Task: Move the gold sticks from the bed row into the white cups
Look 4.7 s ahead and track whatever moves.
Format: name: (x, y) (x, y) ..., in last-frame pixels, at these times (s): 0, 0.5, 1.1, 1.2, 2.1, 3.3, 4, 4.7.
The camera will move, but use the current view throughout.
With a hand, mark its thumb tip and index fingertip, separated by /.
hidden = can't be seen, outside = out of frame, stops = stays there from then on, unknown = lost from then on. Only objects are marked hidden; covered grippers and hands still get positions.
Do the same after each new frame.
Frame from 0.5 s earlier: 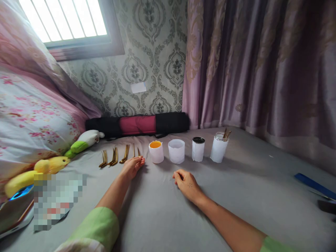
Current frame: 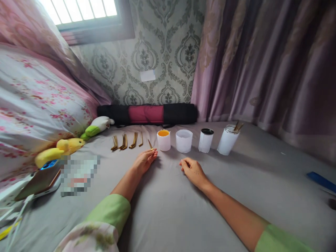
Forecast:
thin gold stick: (150, 145) (152, 148) (151, 145) (151, 144) (162, 136) (183, 151) (186, 156) (187, 156)
left hand: (155, 152)/(156, 149) (160, 156)/(161, 155) (160, 156)/(162, 154) (160, 157)/(162, 153) (161, 160)/(165, 155) (165, 167)/(170, 162) (166, 169)/(171, 166) (168, 167)/(173, 166)
right hand: (182, 161)/(179, 165) (181, 161)/(179, 165) (181, 161)/(179, 165) (181, 161)/(179, 165) (181, 161)/(179, 163) (178, 163)/(177, 159) stops

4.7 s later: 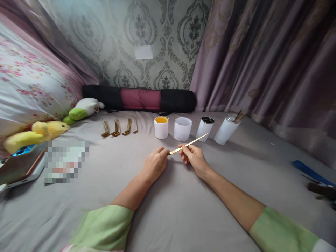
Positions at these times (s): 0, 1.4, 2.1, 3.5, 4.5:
thin gold stick: (188, 144) (191, 144) (190, 146) (191, 147) (198, 146)
left hand: (168, 155)/(172, 154) (172, 154)/(176, 155) (175, 157)/(178, 157) (174, 158)/(175, 156) (172, 157)/(176, 155)
right hand: (183, 145)/(180, 147) (187, 145)/(183, 147) (188, 146)/(184, 149) (211, 133)/(206, 136) (221, 130)/(218, 134)

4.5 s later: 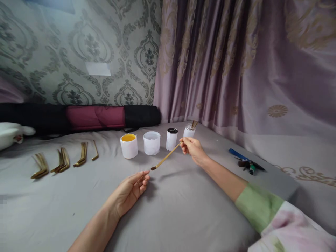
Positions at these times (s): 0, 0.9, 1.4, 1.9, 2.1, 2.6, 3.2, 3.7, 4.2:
thin gold stick: (168, 155) (201, 120) (205, 112) (205, 112) (203, 114) (197, 119) (195, 122) (194, 125) (193, 126)
right hand: (183, 138)/(181, 141) (217, 109)/(214, 110) (221, 101)/(217, 101) (217, 99)/(213, 101) (214, 100)/(210, 102) (202, 107)/(199, 110) (198, 112)/(197, 115) (195, 117)/(193, 119) (193, 120)/(192, 121)

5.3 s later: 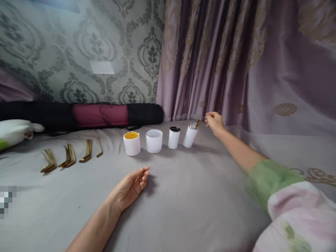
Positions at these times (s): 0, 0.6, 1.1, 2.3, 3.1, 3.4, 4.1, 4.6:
left hand: (146, 171)/(149, 168) (145, 170)/(147, 168) (142, 168)/(145, 167) (124, 159)/(123, 158) (107, 154)/(106, 154) (100, 156)/(101, 154) (103, 152)/(102, 150) (103, 152)/(100, 150)
right hand: (206, 117)/(205, 115) (193, 147)/(193, 144) (158, 160)/(158, 157) (152, 158)/(150, 163) stops

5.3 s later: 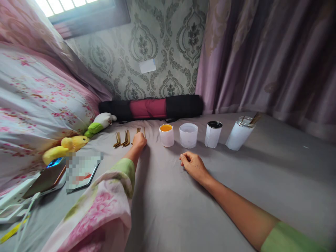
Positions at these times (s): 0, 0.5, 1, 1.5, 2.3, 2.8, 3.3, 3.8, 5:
thin gold stick: hidden hidden (142, 131) (146, 134) (154, 141) (158, 147) (159, 152) (155, 147) (163, 136)

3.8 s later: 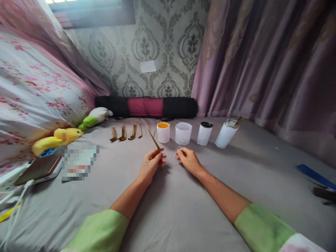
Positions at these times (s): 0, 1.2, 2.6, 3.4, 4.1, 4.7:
thin gold stick: (154, 140) (162, 131) (178, 150) (180, 149) stops
left hand: (164, 153)/(164, 149) (160, 154)/(164, 151) (162, 161)/(167, 159) (161, 159)/(166, 156) (161, 153)/(163, 154) (165, 157)/(168, 157)

